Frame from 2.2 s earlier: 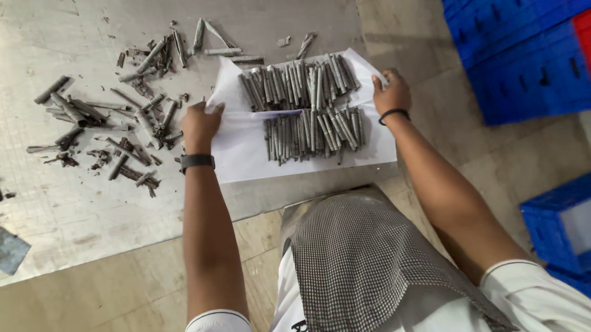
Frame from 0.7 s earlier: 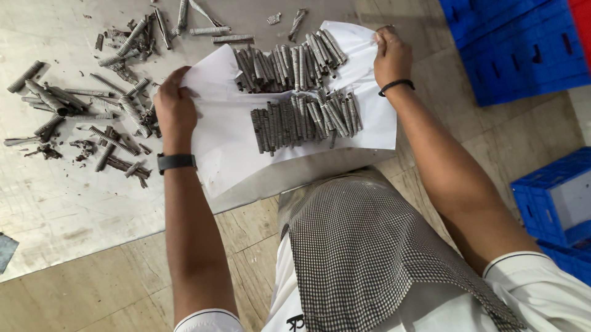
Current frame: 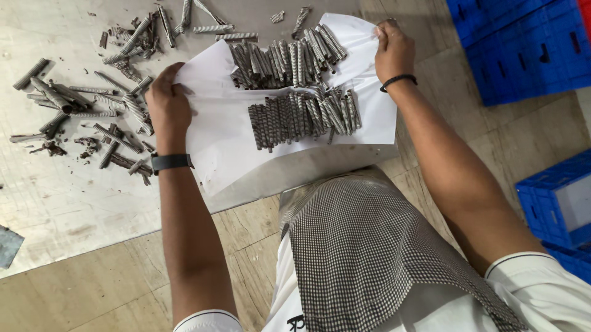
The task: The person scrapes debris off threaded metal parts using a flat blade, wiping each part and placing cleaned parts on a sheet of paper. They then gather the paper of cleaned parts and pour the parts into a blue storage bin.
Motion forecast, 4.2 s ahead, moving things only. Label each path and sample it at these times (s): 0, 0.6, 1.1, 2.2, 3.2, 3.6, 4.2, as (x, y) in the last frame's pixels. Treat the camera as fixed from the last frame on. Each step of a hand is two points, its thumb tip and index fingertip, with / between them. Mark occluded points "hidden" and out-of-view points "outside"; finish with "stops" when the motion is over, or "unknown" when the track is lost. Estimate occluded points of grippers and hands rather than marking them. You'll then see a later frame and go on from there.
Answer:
white paper sheet with ridged gray rods: (291, 96) (287, 98) (293, 97) (287, 102) (291, 104) (294, 104) (294, 108)
left hand: (172, 88)/(183, 64) (179, 98)/(186, 78) (193, 101)/(193, 84) (218, 170)/(210, 167) (200, 115)/(202, 135) (201, 109)/(201, 106) (195, 110)/(195, 95)
right hand: (381, 31)/(379, 30) (375, 37)/(375, 42) (373, 41)/(372, 44) (386, 137)/(403, 130) (375, 75)/(386, 81) (378, 64)/(380, 64) (383, 60)/(379, 57)

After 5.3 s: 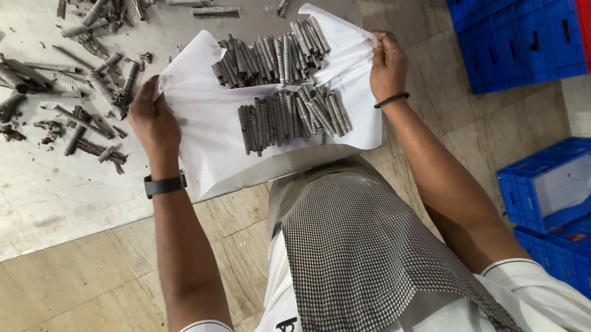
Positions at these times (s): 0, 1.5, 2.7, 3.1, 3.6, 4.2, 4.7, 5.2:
white paper sheet with ridged gray rods: (275, 92) (295, 60) (355, 24) outside outside outside outside outside
left hand: (157, 98)/(159, 80) (158, 79)/(153, 55) (220, 29)/(218, 6) outside outside outside outside outside
right hand: (376, 41)/(371, 38) outside outside outside outside outside outside outside

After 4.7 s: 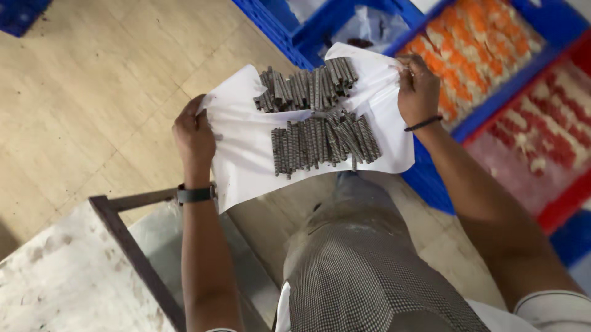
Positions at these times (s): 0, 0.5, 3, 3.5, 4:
white paper sheet with ridged gray rods: (309, 118) outside outside outside outside
left hand: (200, 114)/(205, 98) outside outside outside outside
right hand: (404, 67)/(400, 61) outside unknown

